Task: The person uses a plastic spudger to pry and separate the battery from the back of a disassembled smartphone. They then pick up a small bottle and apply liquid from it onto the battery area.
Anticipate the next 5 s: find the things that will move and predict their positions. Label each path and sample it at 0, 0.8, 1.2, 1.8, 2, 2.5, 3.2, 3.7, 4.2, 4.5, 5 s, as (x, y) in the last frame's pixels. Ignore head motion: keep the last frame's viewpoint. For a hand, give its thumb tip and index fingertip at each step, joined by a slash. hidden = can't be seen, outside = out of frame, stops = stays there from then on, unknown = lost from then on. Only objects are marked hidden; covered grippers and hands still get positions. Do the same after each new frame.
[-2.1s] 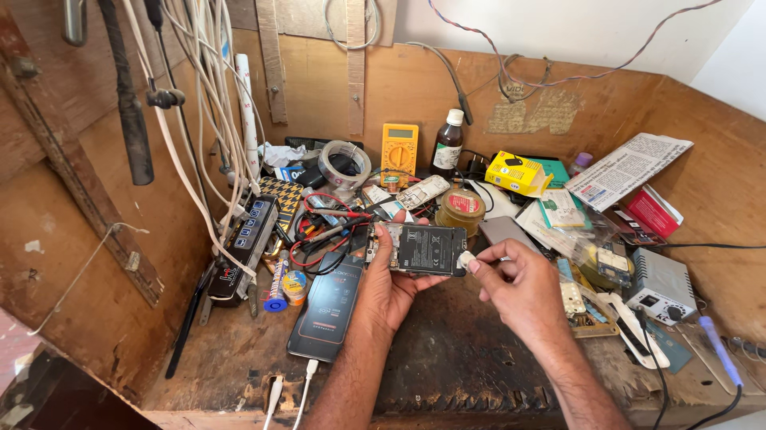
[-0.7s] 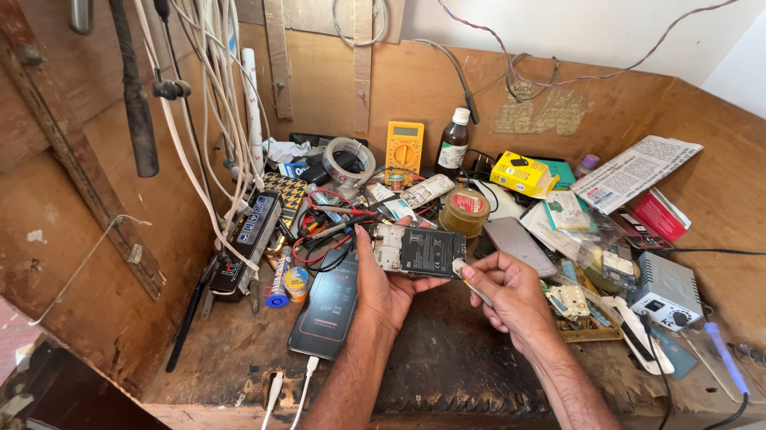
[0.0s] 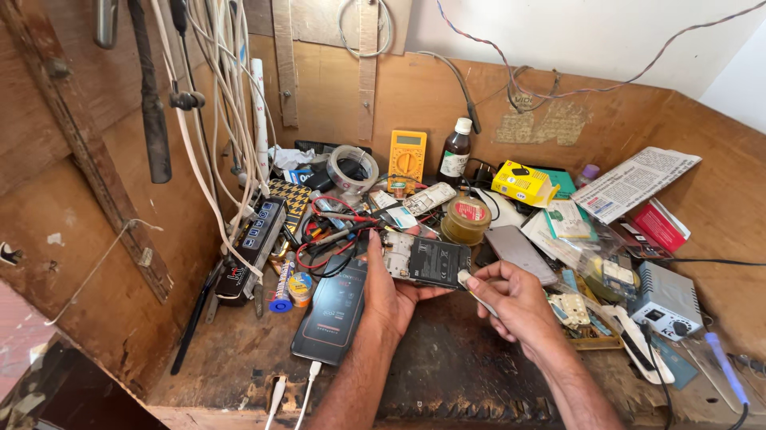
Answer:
disassembled smartphone with black battery: (425, 260) (426, 263) (420, 268) (419, 267) (424, 271) (432, 276) (438, 281) (437, 283) stops
flat white spudger with yellow and blue bands: (481, 299) (482, 310) (483, 315) (482, 299) (477, 285) (475, 276) (475, 280) (472, 292) (481, 307) (479, 303) (483, 300)
left hand: (371, 233)/(418, 227) (426, 240)/(435, 243) (406, 234)/(427, 238) (377, 235)/(440, 236) (383, 236)/(444, 240) (400, 236)/(451, 252) (406, 239)/(432, 244) (407, 239)/(431, 248) (408, 240)/(433, 249) (408, 240)/(433, 251) (412, 240)/(437, 254)
right hand: (470, 282)/(475, 283) (475, 294)/(476, 299) (475, 290)/(464, 302) (478, 290)/(471, 286) (477, 291)/(476, 280) (473, 277)/(471, 270) (470, 282)/(469, 273) (464, 290)/(469, 288) (468, 293)/(469, 298) (468, 289)/(472, 298) (470, 291)/(481, 301)

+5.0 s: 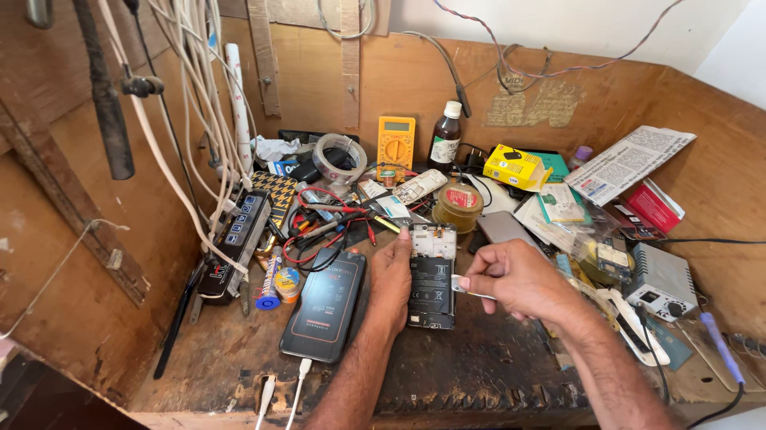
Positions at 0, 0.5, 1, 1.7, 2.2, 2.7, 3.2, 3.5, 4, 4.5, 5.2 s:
disassembled smartphone with black battery: (432, 278) (429, 279) (426, 277) (423, 272) (425, 272) (425, 274) (427, 274) (428, 274) (427, 273) (421, 270) (419, 269)
flat white spudger with yellow and blue bands: (476, 291) (482, 296) (477, 296) (473, 298) (478, 304) (476, 306) (479, 309) (480, 307) (480, 308) (474, 306) (469, 302)
left hand: (403, 231)/(429, 245) (402, 230)/(428, 243) (399, 232)/(425, 241) (389, 231)/(417, 237) (391, 231)/(419, 236) (391, 232)/(417, 237) (393, 233)/(419, 242) (397, 233)/(422, 246) (401, 238)/(420, 249) (400, 235)/(418, 242) (395, 235)/(412, 242)
right hand: (462, 282)/(474, 292) (462, 284)/(472, 293) (459, 281)/(464, 291) (454, 283)/(465, 296) (453, 286)/(465, 300) (453, 288)/(463, 302) (454, 290)/(467, 305) (455, 287)/(468, 301) (457, 290)/(471, 303) (447, 287)/(462, 301) (445, 285)/(459, 300)

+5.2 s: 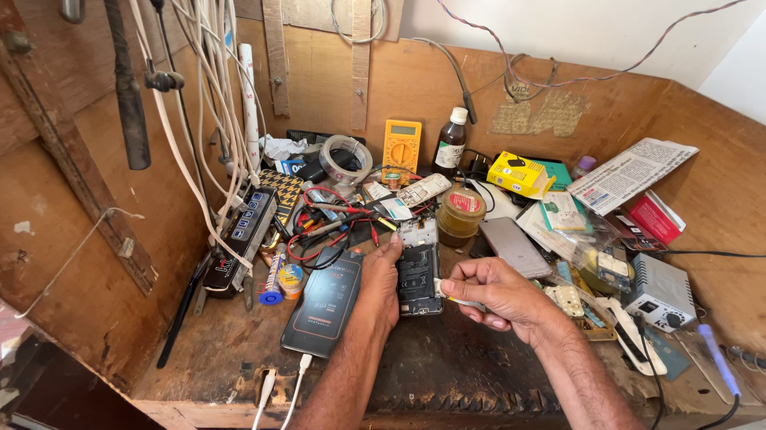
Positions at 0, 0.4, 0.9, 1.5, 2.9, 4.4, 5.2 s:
flat white spudger with yellow and blue bands: (468, 302) (474, 307) (476, 315) (469, 321) (458, 313) (449, 313) (473, 315)
left hand: (396, 235)/(413, 242) (398, 235)/(414, 243) (411, 239)/(429, 252) (411, 237)/(429, 253) (407, 237)/(424, 254) (409, 226)/(438, 251) (385, 229)/(445, 249)
right hand: (444, 284)/(458, 300) (447, 288)/(462, 303) (454, 302)/(473, 314) (449, 297)/(465, 315) (453, 300)/(462, 322) (446, 306)/(460, 324) (455, 302)/(461, 320)

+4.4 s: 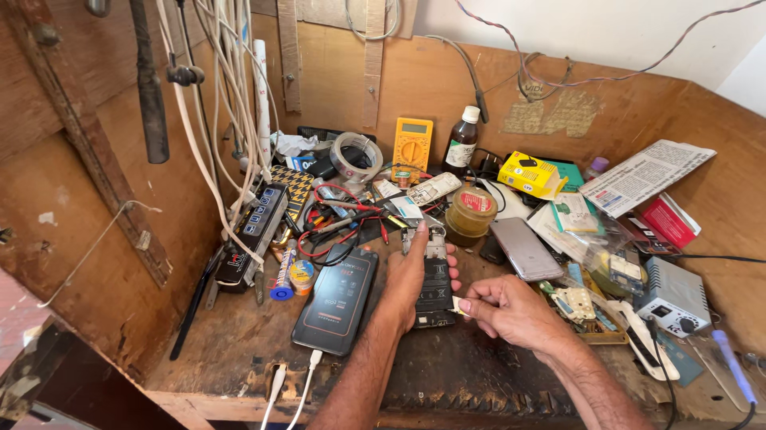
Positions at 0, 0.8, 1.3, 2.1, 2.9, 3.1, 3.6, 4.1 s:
disassembled smartphone with black battery: (434, 277) (438, 274) (437, 279) (459, 283) (457, 293) stops
flat white spudger with yellow and blue bands: (467, 311) (492, 313) (498, 302) (538, 294) stops
small brown bottle with label: (461, 146) (461, 146) (461, 146) (461, 146) (461, 146) (490, 164) (509, 137) (659, 131)
white bottle cap: (470, 113) (470, 113) (470, 113) (470, 113) (470, 113) (498, 131) (520, 104) (761, 67)
left hand: (423, 223)/(451, 249) (398, 226)/(459, 247) (392, 235)/(447, 244) (422, 229)/(407, 223) (455, 255)/(446, 237) (463, 263)/(458, 247) (508, 242)/(499, 229) (499, 168)/(489, 154)
right hand: (458, 304)/(472, 323) (468, 301)/(473, 319) (510, 269)/(511, 264) (440, 336)/(476, 287) (496, 202)/(516, 197) (469, 181)/(498, 176) (483, 148)/(510, 141) (626, 142)/(658, 116)

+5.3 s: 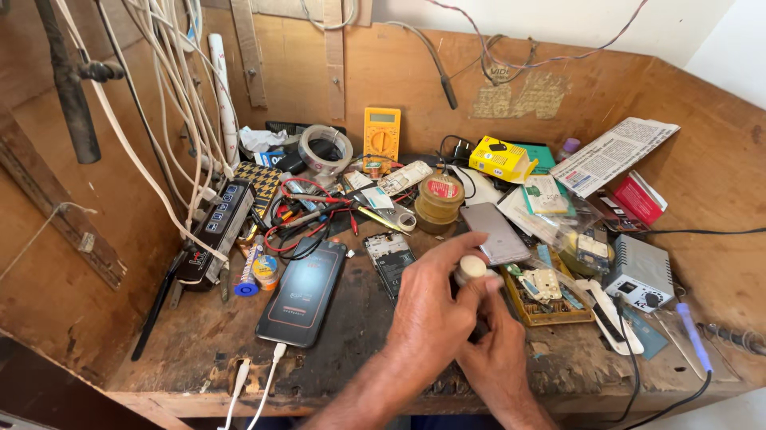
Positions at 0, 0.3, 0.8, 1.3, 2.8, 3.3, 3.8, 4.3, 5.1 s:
disassembled smartphone with black battery: (394, 265) (394, 265) (394, 265) (394, 265) (417, 274) (417, 278) (410, 274) (393, 269) (357, 230)
flat white spudger with yellow and blue bands: (458, 292) (458, 292) (458, 292) (458, 292) (458, 292) (458, 292) (458, 292) (441, 311) (413, 236)
small brown bottle with label: (472, 305) (478, 326) (476, 306) (479, 298) (532, 310) (536, 318) (563, 333) (551, 306) (414, 228)
white bottle cap: (472, 268) (478, 269) (480, 266) hidden (449, 263) stops
left hand: (493, 275)/(489, 243) (508, 291)/(478, 250) (479, 291)/(491, 254) (488, 239)/(469, 241) (429, 271)/(358, 244) (434, 275)/(355, 255) (428, 276)/(362, 258) (397, 265)/(379, 266) (340, 223)/(366, 214)
right hand: (445, 318)/(466, 280) (443, 323)/(464, 288) (439, 322)/(466, 282) (439, 318)/(459, 289) (471, 299)/(491, 290) (472, 300)/(494, 289) (503, 306)/(529, 295) (507, 293)/(538, 282) (452, 249)/(444, 188)

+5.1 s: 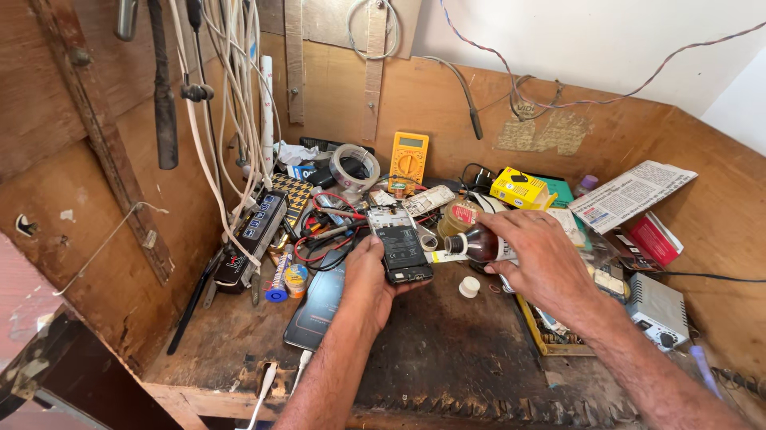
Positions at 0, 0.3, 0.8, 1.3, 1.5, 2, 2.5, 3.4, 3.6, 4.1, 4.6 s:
disassembled smartphone with black battery: (400, 245) (407, 248) (410, 253) (411, 260) stops
flat white spudger with yellow and blue bands: (452, 256) (459, 260) (466, 264) (465, 269) stops
small brown bottle with label: (491, 245) (482, 244) (477, 245) (473, 250) (472, 254) (471, 256) (469, 255) (473, 257) (472, 257) (522, 215) (486, 250)
left hand: (376, 237)/(400, 231) (383, 239)/(408, 236) (386, 248)/(407, 240) (389, 253)/(406, 247) stops
right hand: (484, 273)/(481, 213) (489, 266)/(466, 212) (491, 266)/(457, 215) (495, 263)/(461, 224) (491, 268)/(464, 233) (487, 266)/(463, 235) (490, 259)/(467, 234) (493, 259)/(468, 233) (486, 272)/(467, 236) (500, 243)/(525, 191) (494, 272)/(480, 224)

